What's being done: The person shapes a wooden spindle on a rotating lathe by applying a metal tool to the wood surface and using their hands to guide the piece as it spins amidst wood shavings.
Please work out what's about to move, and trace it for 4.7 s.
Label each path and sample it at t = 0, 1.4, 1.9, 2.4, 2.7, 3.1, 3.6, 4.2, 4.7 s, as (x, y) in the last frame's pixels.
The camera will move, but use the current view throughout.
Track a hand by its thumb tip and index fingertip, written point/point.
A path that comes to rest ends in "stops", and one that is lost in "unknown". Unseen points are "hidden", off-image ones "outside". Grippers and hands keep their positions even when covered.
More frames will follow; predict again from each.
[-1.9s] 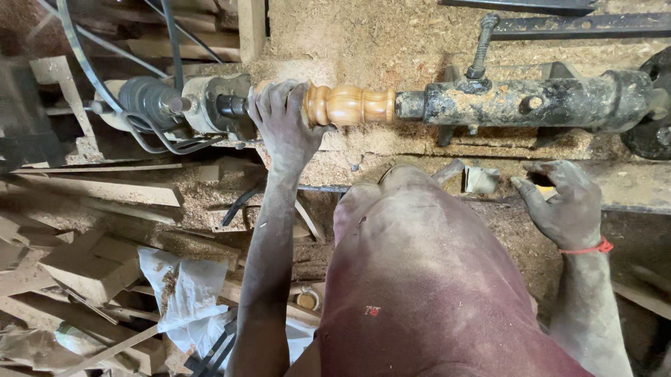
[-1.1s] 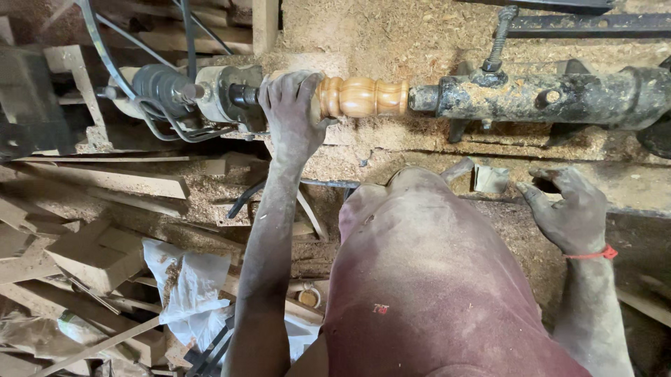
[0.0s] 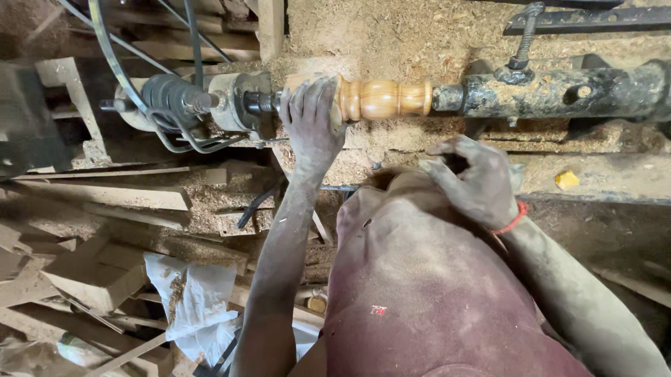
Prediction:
turned wooden spindle with square end: (356, 99) (357, 86) (360, 86) (356, 82) (363, 86) (360, 91) stops
left hand: (347, 122)/(330, 82) (324, 115)/(335, 83) (326, 109)/(337, 83) (328, 111)/(337, 81) (334, 115)/(339, 82) (333, 112)/(336, 79) (334, 131)/(335, 54) (332, 126)/(339, 59) (333, 125)/(340, 59)
right hand: (433, 162)/(435, 149) (351, 87)/(362, 89) (351, 100)/(360, 104) (353, 83)/(362, 83) (358, 116)/(363, 117) (379, 149)/(387, 150) (366, 136)/(374, 133) (345, 103)/(355, 104) (347, 101)/(357, 104)

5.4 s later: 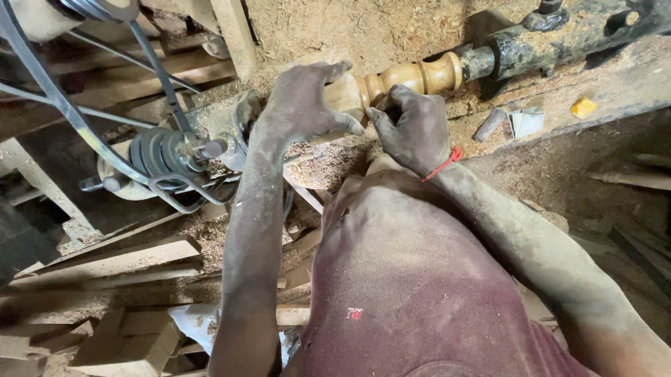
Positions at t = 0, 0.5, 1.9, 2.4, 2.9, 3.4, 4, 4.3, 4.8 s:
left hand: (360, 136)/(343, 64) (361, 136)/(345, 65) (356, 94)/(349, 90) (359, 83)/(318, 104) (360, 78)/(315, 94) (359, 77)/(314, 94) (353, 79)/(314, 93) (351, 70)/(317, 90) (355, 62)/(319, 83)
right hand: (369, 108)/(382, 108) (370, 100)/(380, 108) (373, 122)/(386, 122) (372, 118)/(385, 120) (371, 116)/(380, 117) (373, 109)/(382, 111) (373, 108)/(380, 114) (373, 137)/(380, 133) (382, 131)/(393, 127)

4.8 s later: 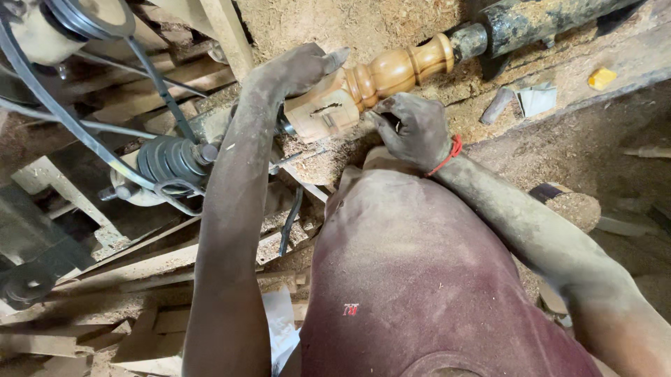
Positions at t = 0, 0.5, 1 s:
left hand: (343, 52)/(312, 77) (345, 56)/(321, 78) (341, 56)/(326, 74)

